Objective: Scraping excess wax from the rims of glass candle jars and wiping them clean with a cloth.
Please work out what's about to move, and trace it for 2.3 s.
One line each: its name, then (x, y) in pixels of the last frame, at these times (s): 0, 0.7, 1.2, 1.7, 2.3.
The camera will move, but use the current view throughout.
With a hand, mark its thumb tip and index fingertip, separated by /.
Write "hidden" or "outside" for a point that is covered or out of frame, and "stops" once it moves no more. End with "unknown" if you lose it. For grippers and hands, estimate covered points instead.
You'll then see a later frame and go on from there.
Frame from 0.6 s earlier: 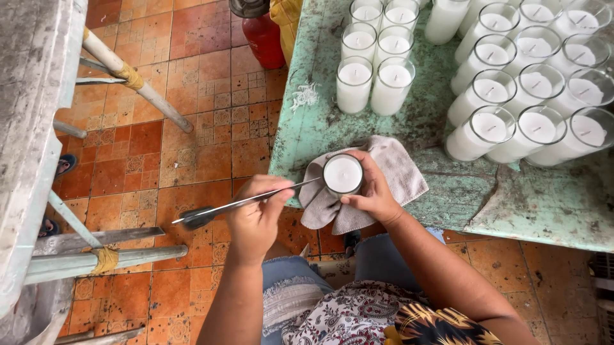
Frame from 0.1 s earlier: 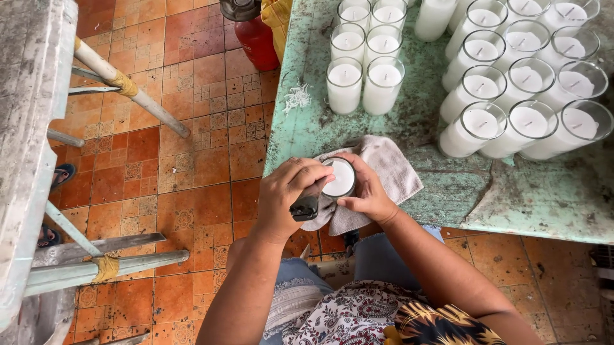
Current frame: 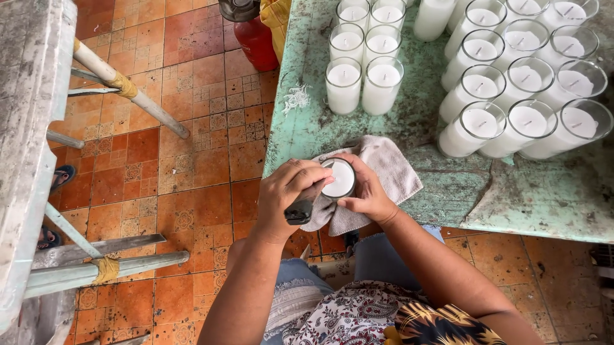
black-handled knife: (307, 200) (305, 261) (286, 199) (302, 198) (364, 175)
left hand: (330, 176)/(331, 173) (306, 226)/(312, 231) (320, 179)/(319, 176) (334, 179)/(335, 178) (355, 169)/(353, 164)
right hand: (339, 205)/(335, 159) (324, 203)/(349, 159) (331, 204)/(336, 159) (332, 207)/(332, 159) (331, 195)/(330, 161)

